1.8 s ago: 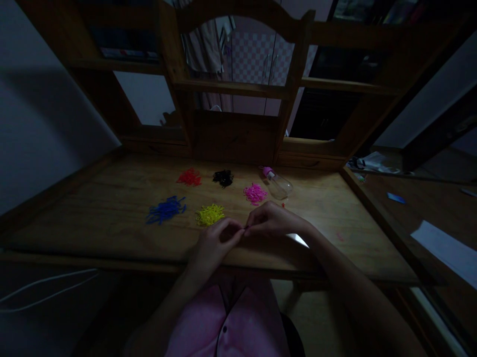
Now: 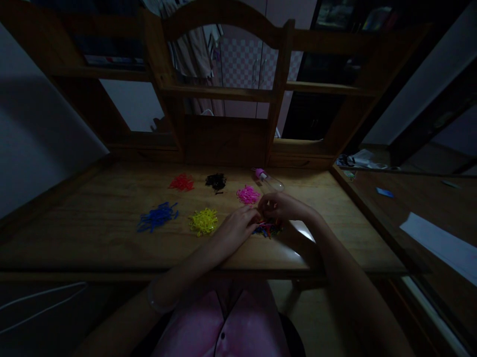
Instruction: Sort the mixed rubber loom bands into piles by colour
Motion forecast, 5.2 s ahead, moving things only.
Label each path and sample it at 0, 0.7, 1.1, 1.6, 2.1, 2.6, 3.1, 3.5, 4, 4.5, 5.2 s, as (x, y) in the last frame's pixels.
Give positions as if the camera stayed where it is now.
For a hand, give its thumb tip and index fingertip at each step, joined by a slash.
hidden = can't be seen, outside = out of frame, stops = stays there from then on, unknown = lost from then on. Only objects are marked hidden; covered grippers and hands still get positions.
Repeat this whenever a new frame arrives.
black loom band: hidden hidden (262, 212) (263, 201) (258, 203) (215, 175) hidden hidden hidden hidden hidden
left hand: (260, 224)/(264, 222) (261, 218)/(266, 215) (257, 216)/(261, 213) (269, 208)/(267, 202) (257, 208)/(263, 204) (216, 179)/(218, 177) (224, 195)/(227, 195) (249, 208)/(254, 209) (260, 220)/(263, 221) (266, 214)/(259, 213) (261, 231)/(263, 233)
right hand: (268, 214)/(261, 212) (276, 219)/(268, 218) (273, 218)/(269, 216) (269, 206)/(267, 203) (259, 207)/(263, 203) (266, 189)/(262, 189) (270, 185)/(267, 185) (271, 183)/(268, 183) stops

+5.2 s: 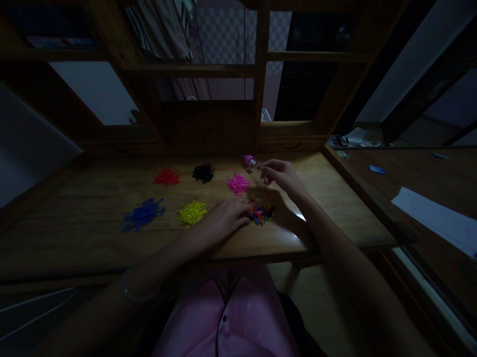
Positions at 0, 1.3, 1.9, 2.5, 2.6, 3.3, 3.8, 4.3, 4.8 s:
left hand: (251, 219)/(253, 221) (203, 173)/(201, 173) (257, 207)/(257, 209) (261, 205)/(262, 203) (257, 199)/(259, 197) (247, 207)/(249, 207) (250, 213)/(253, 214) (245, 211)/(247, 213) (252, 217)/(253, 218)
right hand: (260, 168)/(259, 169) (267, 195)/(264, 195) (273, 215)/(267, 213) (260, 202)/(258, 201) (256, 197)/(254, 197) (254, 190)/(251, 191) stops

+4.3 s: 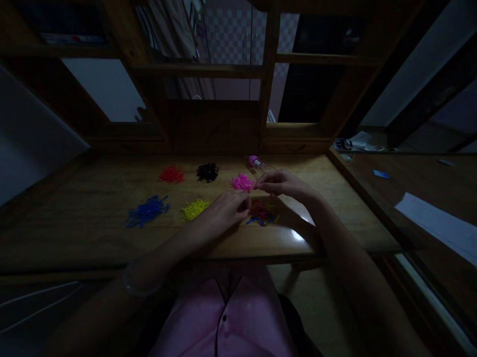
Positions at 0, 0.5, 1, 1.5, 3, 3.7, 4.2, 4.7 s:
black loom band: hidden hidden (255, 218) (241, 203) hidden hidden hidden hidden
red loom band: hidden hidden hidden hidden hidden (252, 196) (233, 183) (173, 165)
left hand: (250, 212)/(251, 213) (256, 218)/(256, 218) (255, 219)/(252, 217) (242, 207)/(236, 206) (248, 202)/(248, 202) (252, 200)/(251, 198) (233, 184)/(232, 183) (172, 163)/(168, 162)
right hand: (260, 187)/(257, 190) (259, 188)/(257, 190) (258, 188)/(255, 190) (259, 187)/(255, 189) (259, 202)/(256, 200) (257, 197)/(256, 195) (256, 188)/(255, 187) (270, 191)/(271, 189)

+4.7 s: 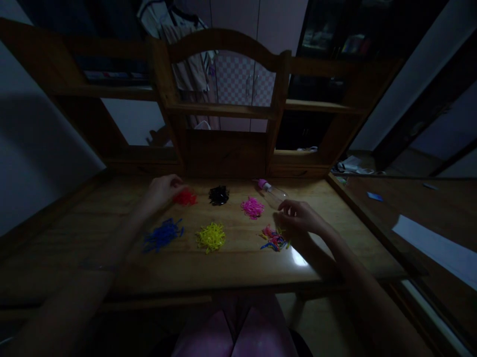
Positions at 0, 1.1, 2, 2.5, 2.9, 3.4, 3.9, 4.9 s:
red loom band: hidden (272, 209) (197, 186) hidden hidden hidden hidden hidden
left hand: (187, 186)/(183, 184) (183, 182)/(187, 183) (178, 179)/(182, 181) (199, 199)/(202, 190) (198, 197)/(203, 192) (197, 195)/(201, 194) stops
right hand: (281, 214)/(280, 213) (270, 202)/(266, 204) (206, 191)/(199, 190) (243, 181)/(241, 181) (283, 231)/(276, 226) (270, 228)/(263, 221) (270, 233)/(265, 231) (269, 234)/(261, 220)

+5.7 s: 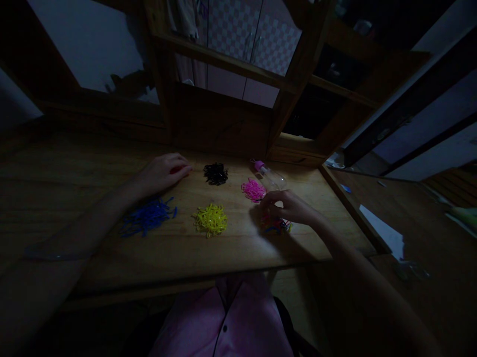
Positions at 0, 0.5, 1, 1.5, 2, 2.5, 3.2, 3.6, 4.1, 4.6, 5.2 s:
left hand: (192, 169)/(193, 171) (192, 170)/(193, 171) (191, 169)/(193, 171) (191, 168)/(192, 171) (190, 168)/(192, 170) (189, 167)/(190, 169) (178, 154)/(181, 158) (168, 145)/(170, 150) (256, 223)/(267, 219) (263, 228)/(264, 230) (263, 228)/(260, 223)
right hand: (270, 208)/(262, 207) (268, 222)/(263, 219) (270, 196)/(265, 191) (274, 219)/(266, 216) (272, 221)/(264, 219) (267, 221)/(261, 220) (250, 197)/(247, 192) (186, 165)/(183, 157) (306, 210)/(301, 207) (290, 218)/(284, 210) (295, 214)/(291, 214)

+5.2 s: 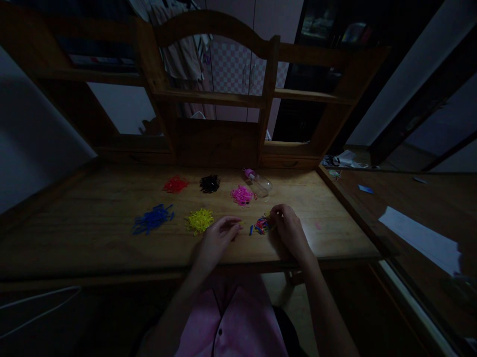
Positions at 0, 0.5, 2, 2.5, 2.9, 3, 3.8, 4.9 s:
yellow loom band: (241, 226) (246, 232) (189, 216) hidden hidden hidden hidden hidden
left hand: (240, 226)/(240, 223) (246, 233)/(249, 227) (189, 219)/(192, 215) (186, 222)/(194, 216) (232, 228)/(238, 220) (246, 230)/(252, 220) (256, 223)/(258, 221) (262, 222)/(261, 222)
right hand: (276, 214)/(272, 214) (254, 234)/(250, 234) (260, 209)/(258, 209) (217, 221)/(212, 218) (276, 222)/(270, 208) (276, 222)/(269, 206) (274, 222)/(269, 220) (282, 218)/(278, 217)

